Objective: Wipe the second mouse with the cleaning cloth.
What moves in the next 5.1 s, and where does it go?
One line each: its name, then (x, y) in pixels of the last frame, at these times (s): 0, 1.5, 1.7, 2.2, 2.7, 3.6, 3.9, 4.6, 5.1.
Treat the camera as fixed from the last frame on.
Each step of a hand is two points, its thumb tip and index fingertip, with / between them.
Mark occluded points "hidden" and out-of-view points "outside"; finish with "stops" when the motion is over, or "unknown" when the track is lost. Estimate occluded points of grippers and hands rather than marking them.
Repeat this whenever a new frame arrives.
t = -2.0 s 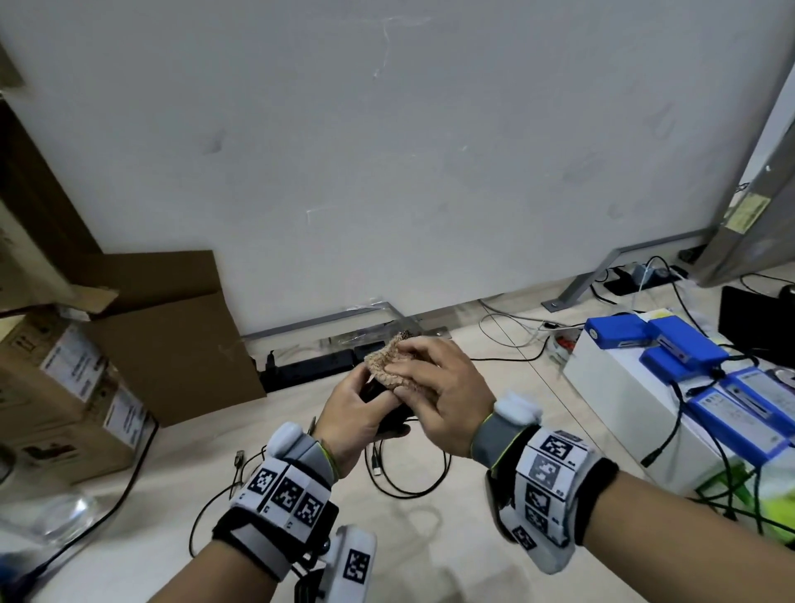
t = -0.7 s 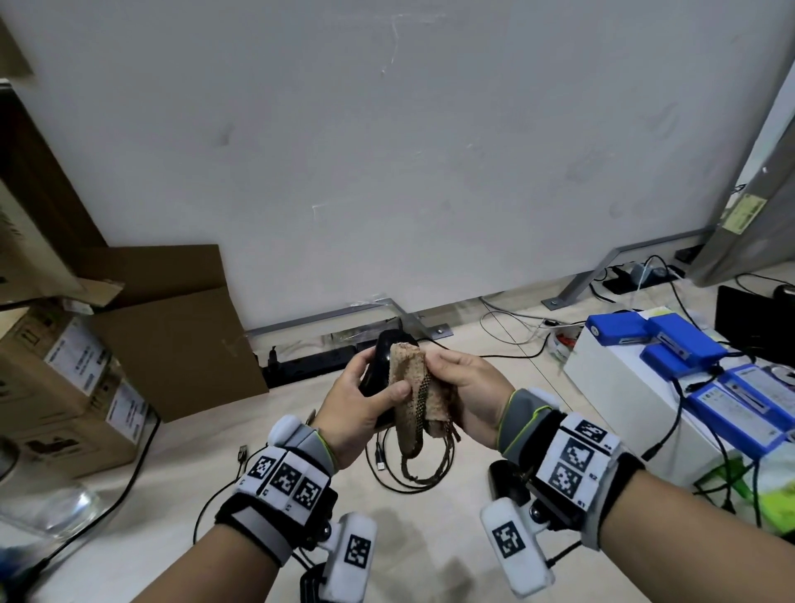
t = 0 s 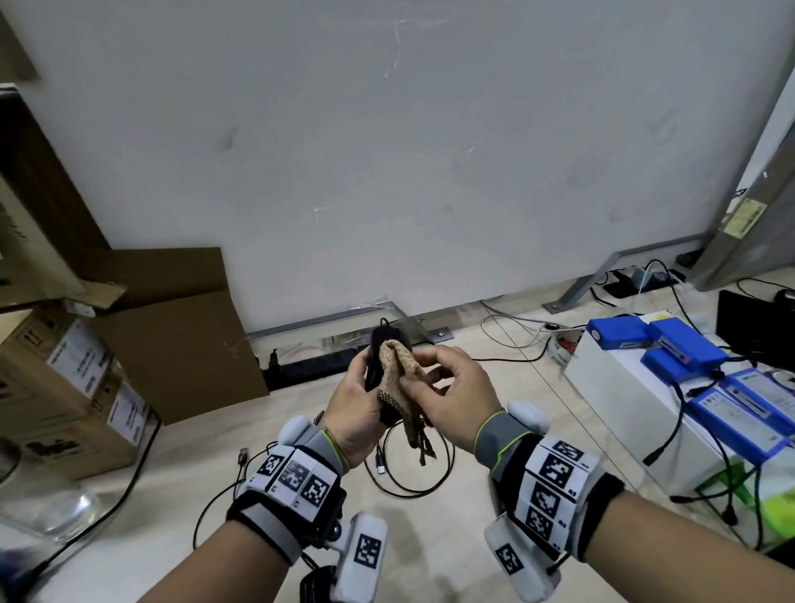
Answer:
black wired mouse: (385, 367) (399, 382) (401, 385) (403, 391) (403, 395) (396, 385) (397, 389) (390, 376) (396, 379)
brown woven cleaning cloth: (400, 383) (448, 416) (447, 418) (452, 422) (457, 434) (453, 393) (436, 427) (433, 402) (441, 407)
left hand: (410, 380)/(400, 350) (425, 403)/(417, 367) (428, 405)/(420, 364) (432, 417)/(424, 370) (420, 426)/(422, 384) (414, 395)/(401, 364) (411, 391)/(411, 366) (398, 377)/(393, 352) (412, 384)/(407, 353)
right hand: (404, 375)/(406, 359) (422, 387)/(398, 360) (424, 387)/(401, 360) (425, 384)/(402, 361) (427, 411)/(396, 377) (444, 352)/(452, 345) (410, 368)/(416, 366) (421, 349)/(430, 350) (422, 346)/(424, 349)

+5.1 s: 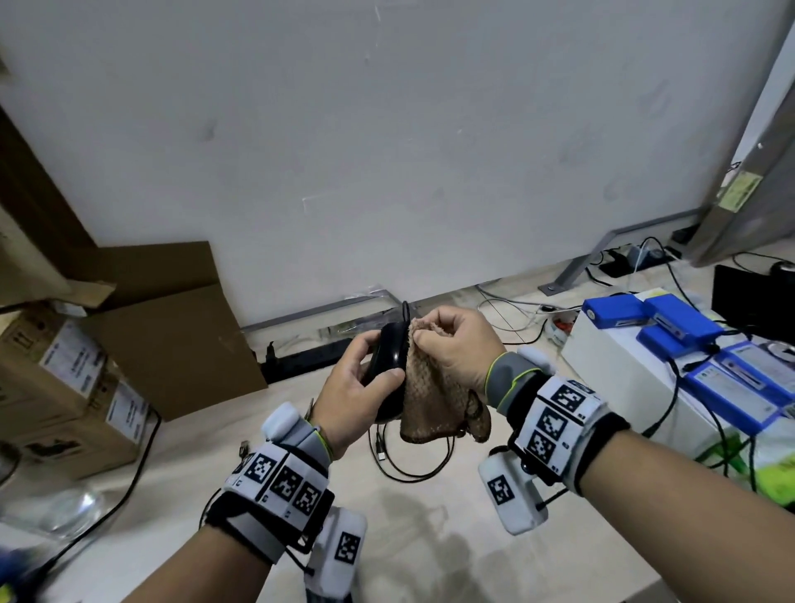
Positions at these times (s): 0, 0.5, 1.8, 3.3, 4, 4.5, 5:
black wired mouse: (389, 366) (389, 366) (397, 353) (400, 386) (385, 366) (376, 369) hidden
brown woven cleaning cloth: (435, 392) (435, 380) (401, 421) (417, 385) (433, 374) (406, 386) (398, 377)
left hand: (404, 370)/(398, 339) (390, 363)/(389, 337) (379, 343)/(400, 350) (384, 349)/(408, 360) (345, 327)/(385, 333) (347, 328)/(380, 332) (364, 330)/(395, 340)
right hand: (413, 332)/(415, 335) (440, 310)/(419, 316) (392, 345)/(406, 340) (422, 320)/(408, 353) (460, 305)/(419, 330) (402, 341)/(406, 339) (380, 325)/(401, 339)

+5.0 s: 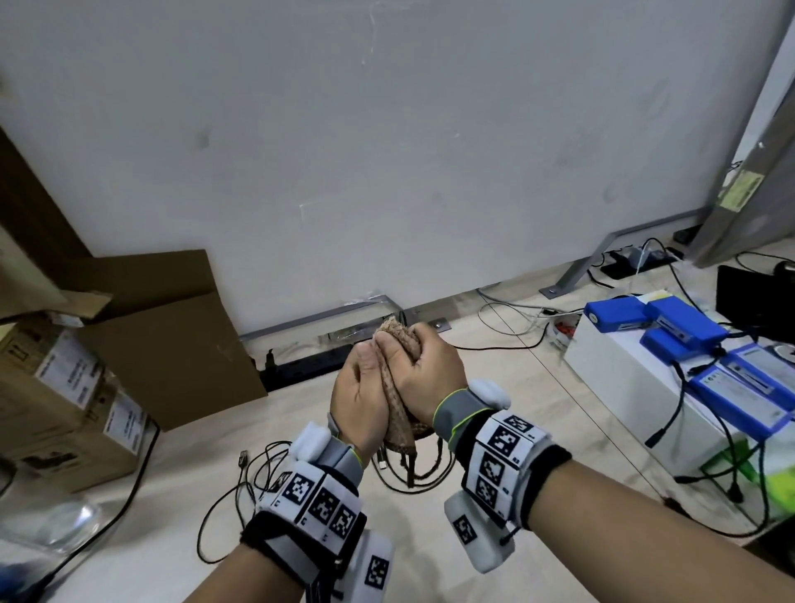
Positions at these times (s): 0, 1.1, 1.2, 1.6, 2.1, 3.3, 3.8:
black wired mouse: hidden (399, 375) (395, 381) (387, 386) (382, 378) hidden hidden
brown woven cleaning cloth: (396, 385) (430, 367) (424, 369) (419, 379) (415, 367) (347, 406) (353, 373)
left hand: (361, 338)/(392, 348) (429, 389)/(419, 345) (419, 403)/(407, 340) (404, 403)/(363, 323) (360, 355)/(382, 359) (347, 376)/(378, 375) (355, 377)/(366, 352)
right hand: (376, 333)/(399, 347) (444, 310)/(421, 343) (432, 313)/(428, 338) (413, 325)/(435, 340) (432, 312)/(404, 331) (358, 387)/(344, 361) (365, 358)/(363, 333)

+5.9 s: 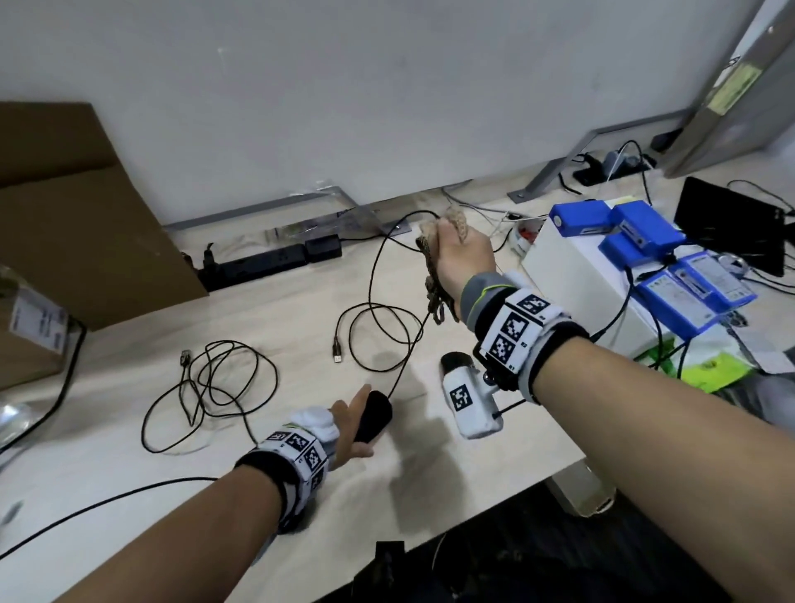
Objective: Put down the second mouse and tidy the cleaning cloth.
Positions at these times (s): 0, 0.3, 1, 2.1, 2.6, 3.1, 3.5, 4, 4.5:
black wired mouse: (371, 415) (398, 402) (395, 412) stops
brown woven cleaning cloth: (436, 255) (435, 236) (441, 285) (497, 178) (432, 251) (494, 216) (479, 202) (453, 230) (533, 184)
left hand: (371, 446)/(362, 380) (410, 421)/(381, 379) (408, 309)/(406, 319) (320, 353)/(315, 352) (420, 266)/(425, 276) (344, 293)/(321, 310) (400, 250)/(408, 252) (424, 235)/(414, 249) (303, 320)/(293, 314)
right hand: (446, 218)/(434, 240) (437, 198)/(431, 212) (453, 238)/(423, 255) (518, 134)/(494, 136) (448, 202)/(427, 211) (524, 167)/(505, 167) (526, 136)/(474, 148) (481, 177)/(447, 187) (566, 128)/(545, 134)

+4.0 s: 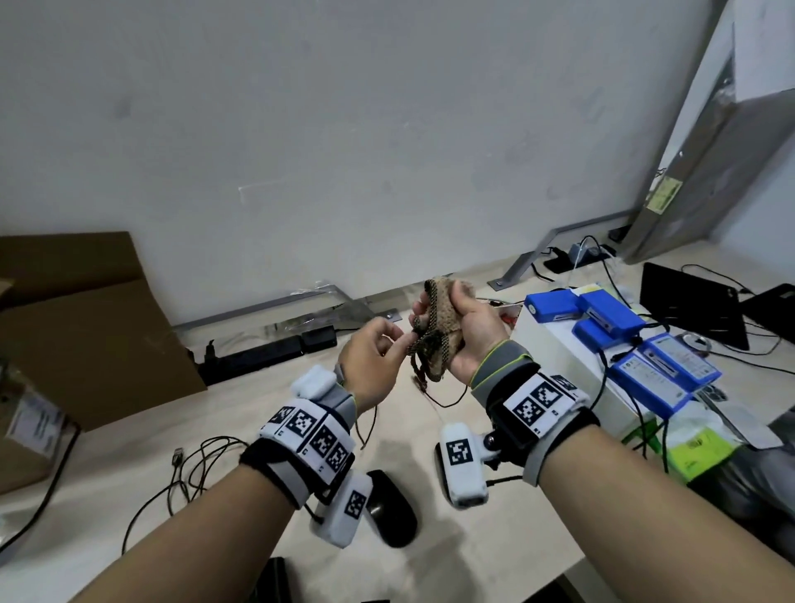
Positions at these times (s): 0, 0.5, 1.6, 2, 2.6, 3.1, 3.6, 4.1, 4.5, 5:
brown woven cleaning cloth: (436, 328) (500, 289) (421, 340) (405, 356) (415, 360) (424, 345) (430, 340) (430, 349) (460, 380) (466, 376)
left hand: (411, 333)/(402, 346) (300, 413)/(291, 407) (374, 332)/(372, 338) (393, 342)/(401, 336) (395, 322)/(407, 338) (385, 323)/(396, 335) (414, 341)/(421, 355) (429, 366)/(422, 382) (435, 389)/(430, 405) (458, 384)/(450, 382)
right hand: (456, 284)/(428, 293) (521, 246)/(504, 251) (429, 301)/(410, 315) (419, 316)/(383, 331) (435, 324)/(398, 334) (458, 330)/(414, 331) (458, 327)/(423, 325) (435, 326)/(426, 354) (473, 331)/(456, 353) (448, 363)/(439, 388)

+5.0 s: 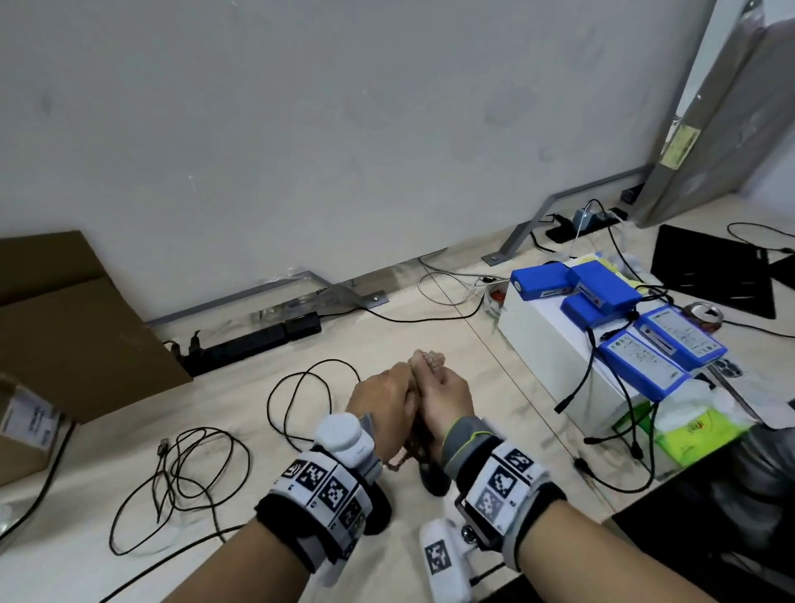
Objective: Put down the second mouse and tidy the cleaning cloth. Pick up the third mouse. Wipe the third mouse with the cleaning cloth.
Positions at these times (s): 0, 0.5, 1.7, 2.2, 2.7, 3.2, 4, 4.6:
black wired mouse: (378, 507) (378, 507) (378, 507) (363, 496) (402, 465) stops
brown woven cleaning cloth: (429, 367) (441, 404) (453, 413) (444, 431) (442, 423) (290, 502) (285, 407) (226, 395)
black wired mouse: (244, 571) (244, 571) (244, 571) (244, 571) (244, 571) (240, 586) (175, 443) (224, 431)
left hand: (415, 377)/(410, 374) (437, 388)/(426, 390) (360, 426)/(359, 432) (371, 487)/(323, 465) (361, 450)/(329, 447) (272, 579)/(209, 583) (162, 416)/(216, 416) (193, 386)/(265, 381)
right hand: (408, 354)/(401, 381) (451, 356)/(430, 383) (451, 381)/(449, 403) (430, 435)/(446, 437) (428, 414)/(437, 418) (305, 457)/(286, 472) (309, 384)/(277, 385) (224, 439)/(212, 405)

